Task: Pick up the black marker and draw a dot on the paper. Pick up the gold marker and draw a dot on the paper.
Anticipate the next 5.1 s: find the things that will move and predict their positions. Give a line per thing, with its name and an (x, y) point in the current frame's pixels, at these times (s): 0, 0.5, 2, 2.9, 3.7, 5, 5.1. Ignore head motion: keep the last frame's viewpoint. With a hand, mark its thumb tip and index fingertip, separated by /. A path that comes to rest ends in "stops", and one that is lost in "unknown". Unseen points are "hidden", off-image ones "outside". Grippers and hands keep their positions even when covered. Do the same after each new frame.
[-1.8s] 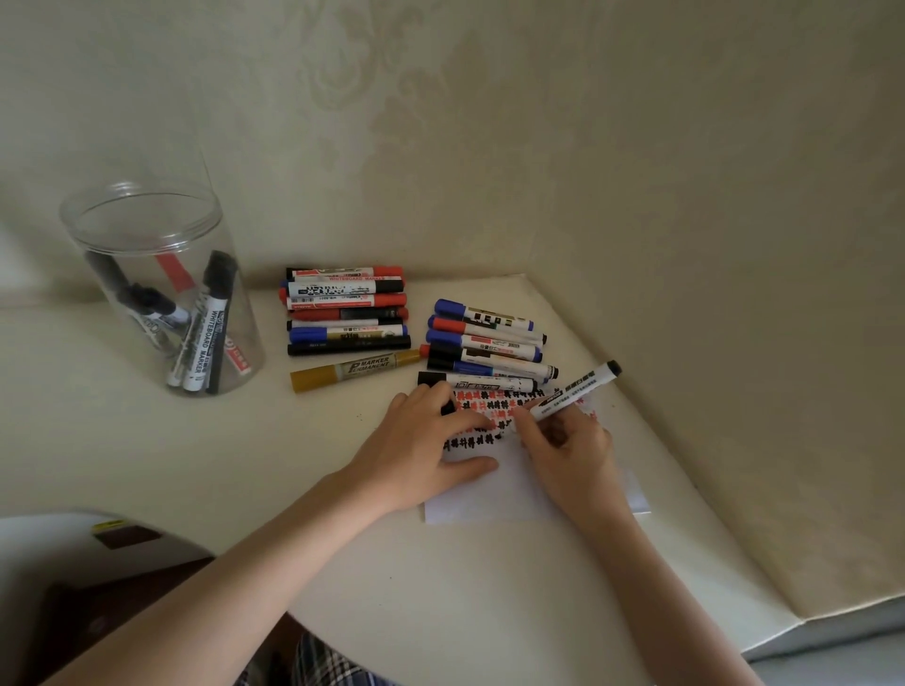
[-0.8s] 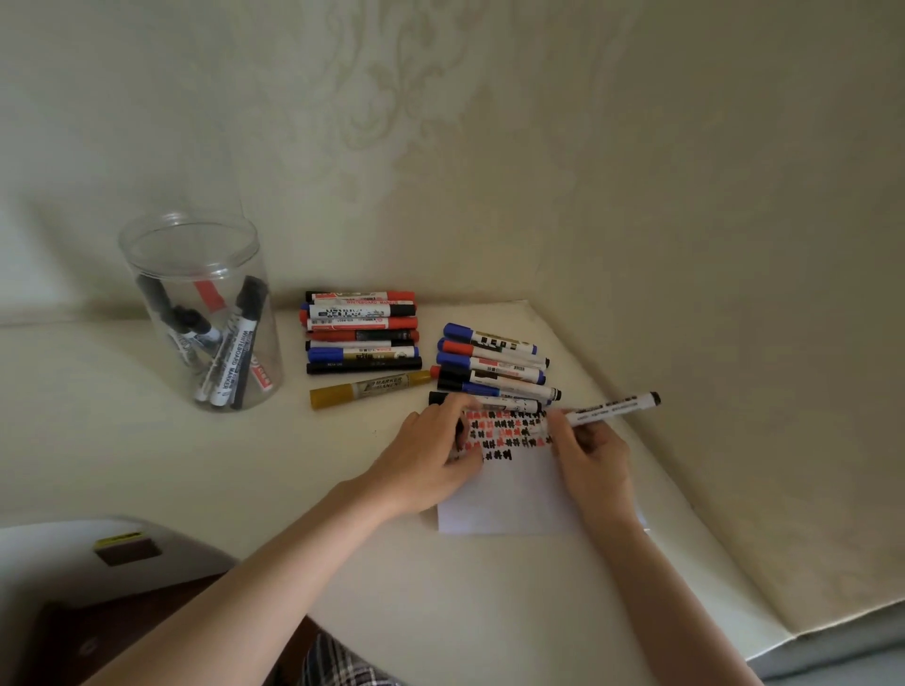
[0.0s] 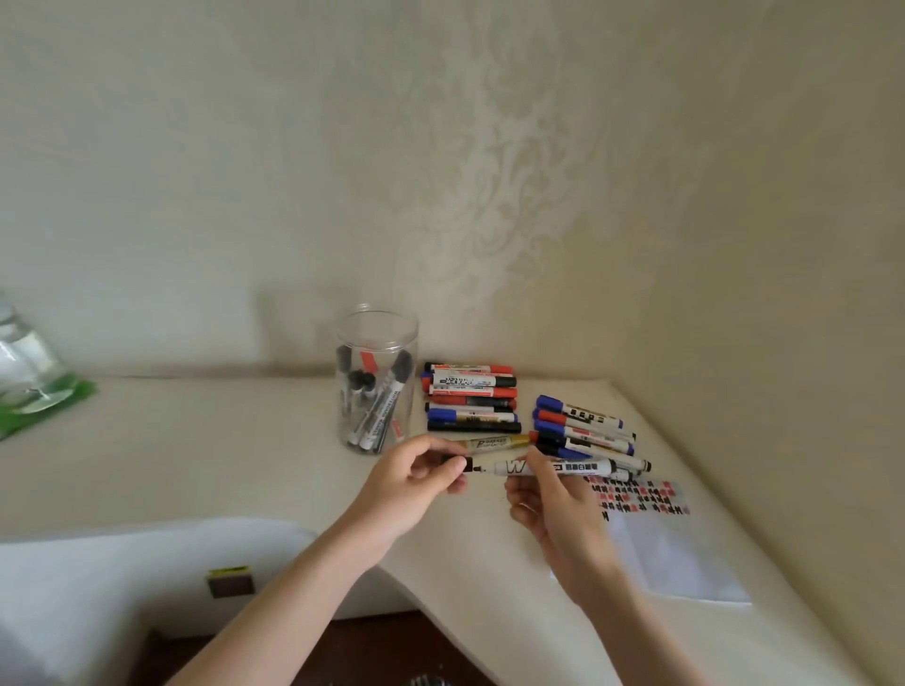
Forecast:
white marker with black cap: (544, 467) (524, 462) (370, 305) (380, 390) stops
gold marker: (492, 444) (492, 444) (470, 447) (501, 456) (586, 462) (676, 496) (673, 496)
left hand: (458, 465)/(466, 456) (461, 462)/(464, 454) (366, 285)/(368, 244) (482, 461)/(483, 442) (563, 477)/(565, 486) (613, 531)/(599, 496) (612, 532)/(598, 496)
right hand: (527, 450)/(506, 465) (500, 447)/(489, 472) (471, 444)/(465, 422) (501, 463)/(496, 445) (568, 453)/(561, 486) (626, 500)/(635, 507) (625, 502)/(634, 509)

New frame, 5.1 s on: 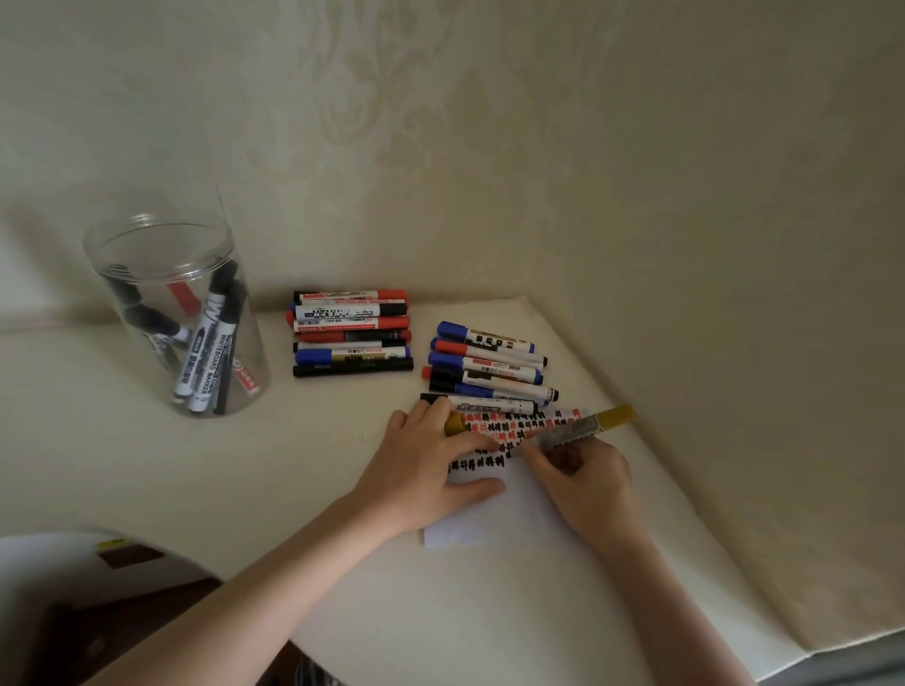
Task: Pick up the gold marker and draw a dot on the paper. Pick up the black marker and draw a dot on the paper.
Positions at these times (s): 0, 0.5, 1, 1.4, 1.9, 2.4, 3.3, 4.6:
gold marker: (577, 430) (577, 430) (572, 433) (591, 420) (515, 404) (470, 415) (438, 406) (469, 333)
all-black marker: (352, 368) (352, 368) (352, 368) (352, 368) (352, 368) (352, 368) (352, 368) (386, 366)
left hand: (505, 480)/(496, 437) (504, 479)/(495, 436) (504, 482)/(495, 437) (487, 462)/(491, 413) (412, 432)/(422, 411) (414, 437)/(422, 419) (378, 421)/(390, 397) (358, 381)/(362, 371)
right hand: (523, 441)/(533, 450) (523, 443)/(531, 448) (525, 446)/(532, 454) (537, 424)/(539, 433) (472, 395)/(460, 411) (437, 413)/(441, 433) (470, 414)/(473, 393) (458, 369)/(451, 327)

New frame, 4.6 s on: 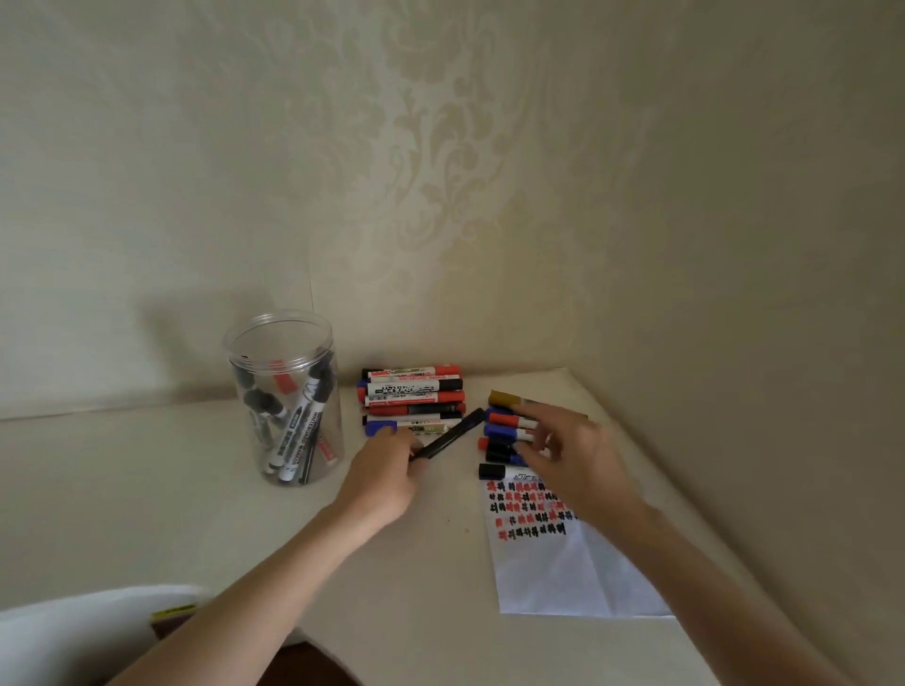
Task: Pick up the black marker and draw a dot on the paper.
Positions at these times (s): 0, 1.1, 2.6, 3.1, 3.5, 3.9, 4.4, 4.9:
all-black marker: (447, 437) (546, 492) (621, 494) (615, 494) (617, 494) (618, 496) (642, 487) (603, 481)
left hand: (425, 452)/(426, 442) (505, 512)/(518, 504) (560, 551)/(552, 505) (560, 550)/(550, 506) (559, 551)/(550, 506) (560, 553)/(552, 505) (535, 512)/(530, 476) (474, 523)/(491, 494)
right hand: (518, 441)/(510, 402) (522, 495)/(507, 513) (584, 507)/(586, 510) (579, 510)/(584, 513) (580, 510)/(586, 513) (579, 510)/(584, 512) (602, 488)/(598, 490) (564, 476)/(556, 499)

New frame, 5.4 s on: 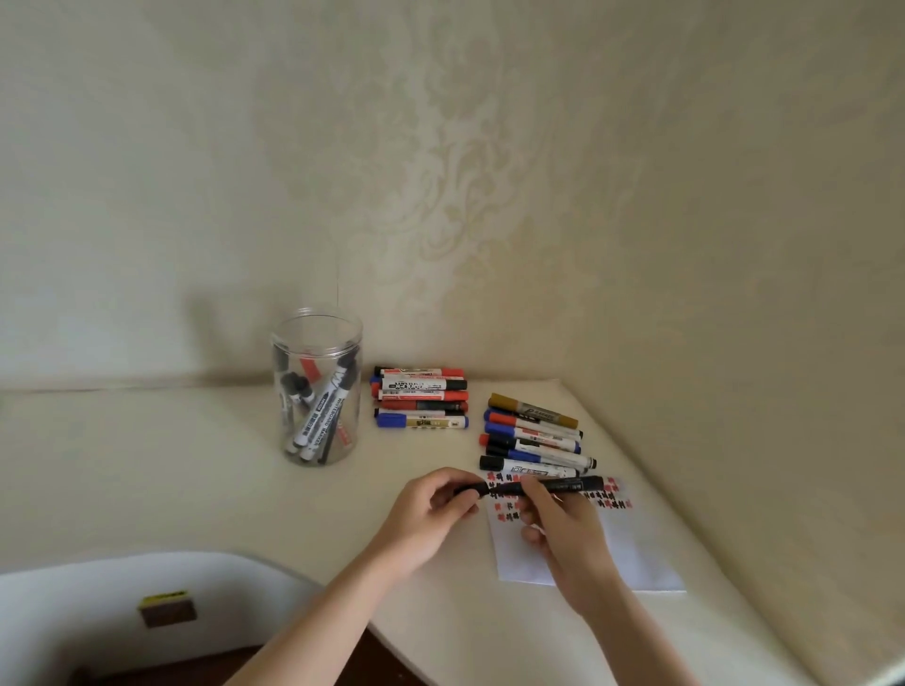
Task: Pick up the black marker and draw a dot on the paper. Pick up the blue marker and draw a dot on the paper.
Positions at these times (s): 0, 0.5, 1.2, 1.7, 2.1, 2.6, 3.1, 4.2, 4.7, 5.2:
all-black marker: (544, 487) (522, 477) (517, 479) (430, 454) (357, 362) (308, 334) hidden (318, 399) stops
blue-capped marker with gold label: (421, 421) (421, 421) (421, 421) (421, 421) (421, 421) (421, 421) (420, 421) (498, 475) (545, 491) (644, 489)
left hand: (471, 494)/(484, 483) (471, 494)/(482, 480) (474, 500)/(484, 483) (410, 434)/(399, 407) (358, 352)/(331, 294) (309, 309)/(308, 269) (388, 338)/(389, 340) (467, 489)/(471, 485) (516, 502)/(514, 504) (540, 522)/(533, 479)
right hand: (520, 480)/(514, 487) (504, 472)/(500, 484) (492, 474)/(492, 490) (452, 499)/(457, 486) (385, 421)/(394, 411) (423, 423)/(421, 425) (435, 418)/(429, 398) (489, 463)/(492, 492) (513, 482)/(513, 514) (615, 476)/(604, 467)

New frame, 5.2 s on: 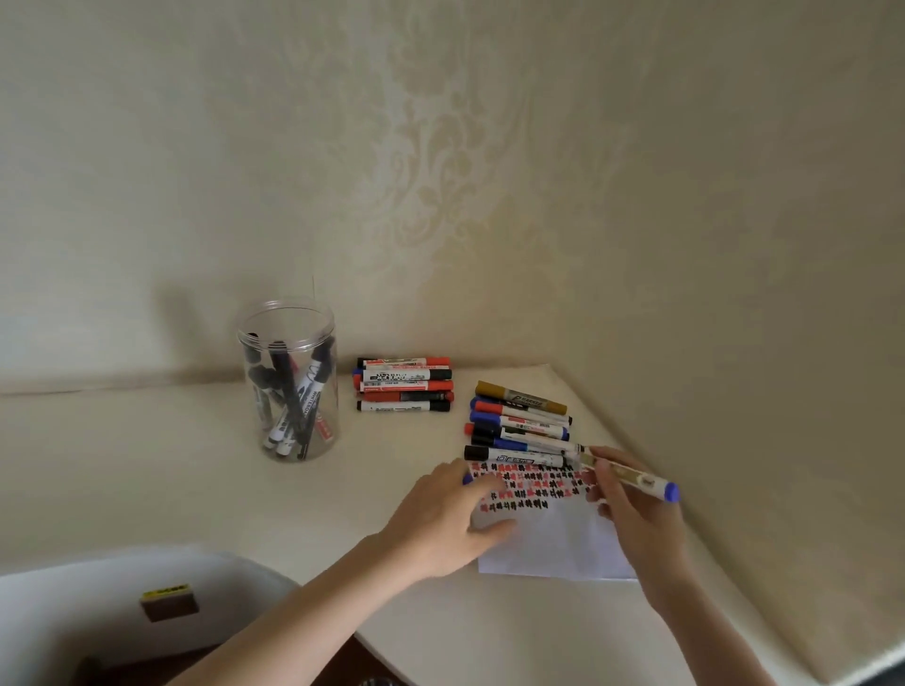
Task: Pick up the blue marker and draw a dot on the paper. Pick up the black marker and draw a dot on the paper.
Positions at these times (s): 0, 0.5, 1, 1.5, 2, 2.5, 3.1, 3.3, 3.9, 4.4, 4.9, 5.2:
blue-capped marker with gold label: (628, 475) (603, 492) (571, 457) (568, 461) (562, 465) (560, 465) (584, 460) (589, 458) (516, 483) (512, 486) (521, 481) (528, 444)
left hand: (519, 512)/(514, 469) (503, 532)/(494, 481) (506, 522)/(497, 476) (504, 528)/(497, 489) (504, 529)/(495, 487) (504, 526)/(495, 486) (501, 524)/(488, 463) (455, 469)/(463, 461) (466, 498)/(474, 481) (469, 498)/(475, 482) (467, 478)/(467, 439) (455, 444)/(456, 416)
right hand: (597, 463)/(586, 454) (574, 482)/(564, 470) (533, 456)/(531, 467) (533, 472)/(535, 477) (531, 473)/(533, 478) (529, 474)/(530, 479) (545, 464)/(543, 473) (555, 451)/(549, 466) (515, 468)/(506, 487) (497, 477)/(493, 495) (559, 481)/(558, 471) (559, 451)/(561, 444)

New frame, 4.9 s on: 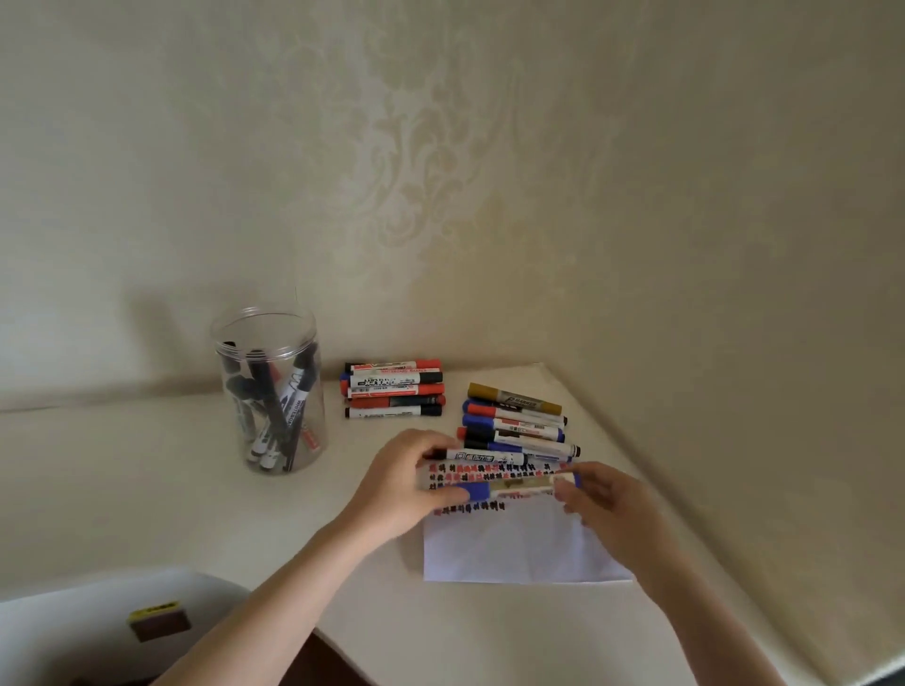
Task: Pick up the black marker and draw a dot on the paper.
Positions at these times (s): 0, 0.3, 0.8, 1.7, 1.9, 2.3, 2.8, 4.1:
blue-capped marker with gold label: (516, 487) (523, 447) (521, 450) (518, 419) stops
thick white marker with black cap and bold lettering: (396, 379) (396, 379) (396, 379) (396, 379) (396, 379) (396, 379) (396, 379) (467, 474)
white paper with red and black marks: (516, 522) (516, 522) (516, 522) (516, 522) (516, 522) (497, 520) (427, 518) (421, 522)
bunch of blue, red and black markers: (512, 434) (512, 434) (516, 433) (513, 400) stops
left hand: (461, 485)/(460, 444) (448, 450)/(448, 421) (494, 463)/(492, 404) (503, 431)/(501, 388) (499, 439)/(495, 390) (484, 554)/(486, 483) (393, 531)/(404, 489) (417, 496)/(418, 465)
right hand: (556, 486)/(555, 475) (554, 454)/(557, 447) (529, 471)/(551, 412) (529, 433)/(524, 390) (532, 436)/(530, 392) (503, 529)/(503, 480) (426, 461)/(432, 430) (438, 485)/(437, 500)

